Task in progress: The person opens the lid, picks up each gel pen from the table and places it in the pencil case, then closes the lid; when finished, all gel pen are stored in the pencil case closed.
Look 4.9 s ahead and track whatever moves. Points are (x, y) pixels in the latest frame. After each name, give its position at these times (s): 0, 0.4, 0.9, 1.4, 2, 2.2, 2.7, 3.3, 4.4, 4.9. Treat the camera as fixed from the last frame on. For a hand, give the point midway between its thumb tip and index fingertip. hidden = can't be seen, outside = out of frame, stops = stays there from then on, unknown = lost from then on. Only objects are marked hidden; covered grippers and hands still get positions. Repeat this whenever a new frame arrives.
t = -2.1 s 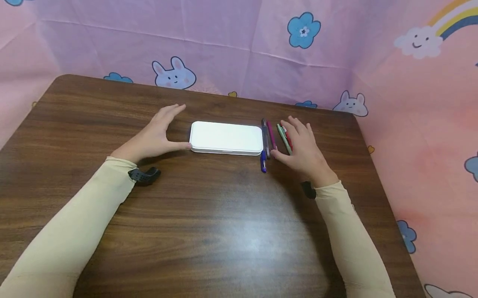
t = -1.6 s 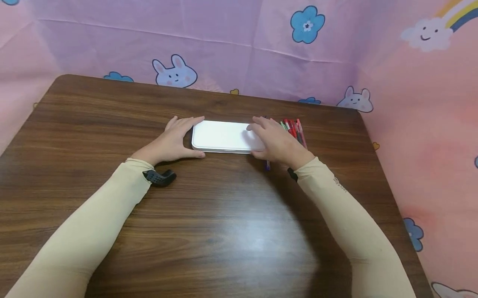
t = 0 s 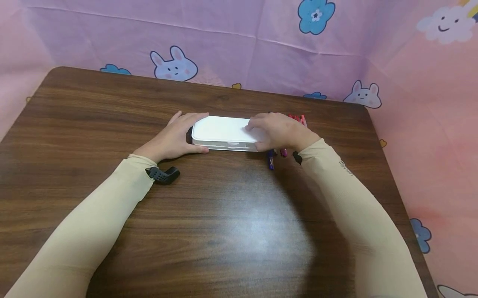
white pencil case: (229, 134) (229, 134) (230, 134) (230, 130) (231, 120) stops
pink gel pen: (305, 123) (305, 123) (305, 123) (305, 123) (305, 123) (305, 123) (305, 123) (305, 123) (318, 131) (298, 110)
right hand: (243, 139) (244, 139) (248, 133) (255, 114) (259, 92) (259, 93) (293, 120) (304, 141) (319, 140) (303, 123)

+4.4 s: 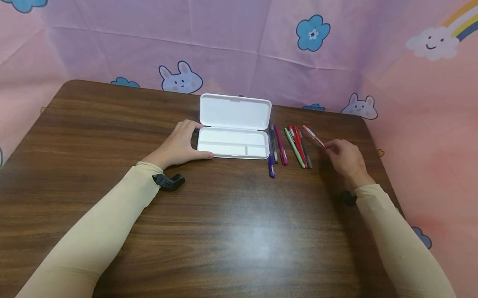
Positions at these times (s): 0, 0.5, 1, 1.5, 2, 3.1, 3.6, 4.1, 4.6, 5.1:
pink gel pen: (316, 138) (297, 120) (258, 115) (239, 114) (231, 131) (231, 141) stops
right hand: (318, 148) (302, 132) (267, 124) (248, 121) (239, 133) (240, 141) (250, 132) (296, 136) (296, 146) (301, 145)

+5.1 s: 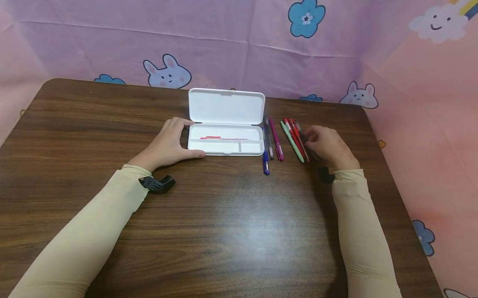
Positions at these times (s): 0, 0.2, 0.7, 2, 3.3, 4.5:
black gel pen: (305, 139) (306, 138) (309, 136) (308, 133) (233, 122) (221, 136)
right hand: (298, 139) (300, 141) (308, 145) (311, 142) (243, 128) (228, 135)

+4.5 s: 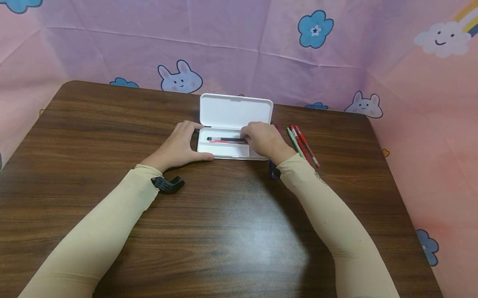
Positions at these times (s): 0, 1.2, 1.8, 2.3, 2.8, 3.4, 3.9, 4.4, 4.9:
clear gel pen with red grip: (307, 147) (307, 147) (307, 147) (307, 146) (310, 145) (311, 145) (318, 142) (291, 129) (248, 128)
right hand: (237, 138) (281, 137) (307, 155) (309, 158) (313, 159) (318, 158) (327, 153) (303, 139) (264, 133)

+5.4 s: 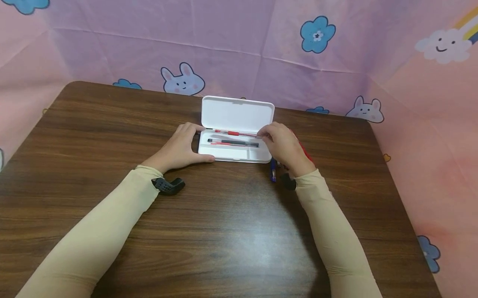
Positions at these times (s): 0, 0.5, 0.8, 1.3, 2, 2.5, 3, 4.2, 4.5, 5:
right hand: (254, 137) (249, 140) (249, 140) (251, 139) (293, 146) (303, 158) (304, 160) (305, 159) (304, 159) (310, 157)

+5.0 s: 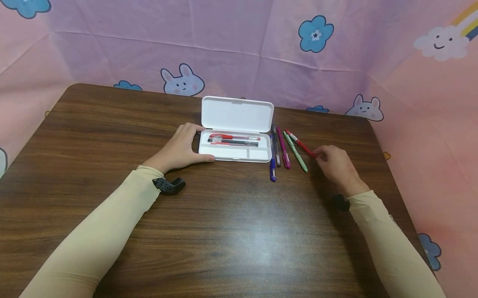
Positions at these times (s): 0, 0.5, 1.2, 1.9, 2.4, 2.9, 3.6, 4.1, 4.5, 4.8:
solid red gel pen: (302, 145) (294, 133) (247, 119) (233, 140) stops
right hand: (309, 156) (302, 144) (261, 128) (246, 140) (247, 141) (259, 133) (292, 160) (291, 163) stops

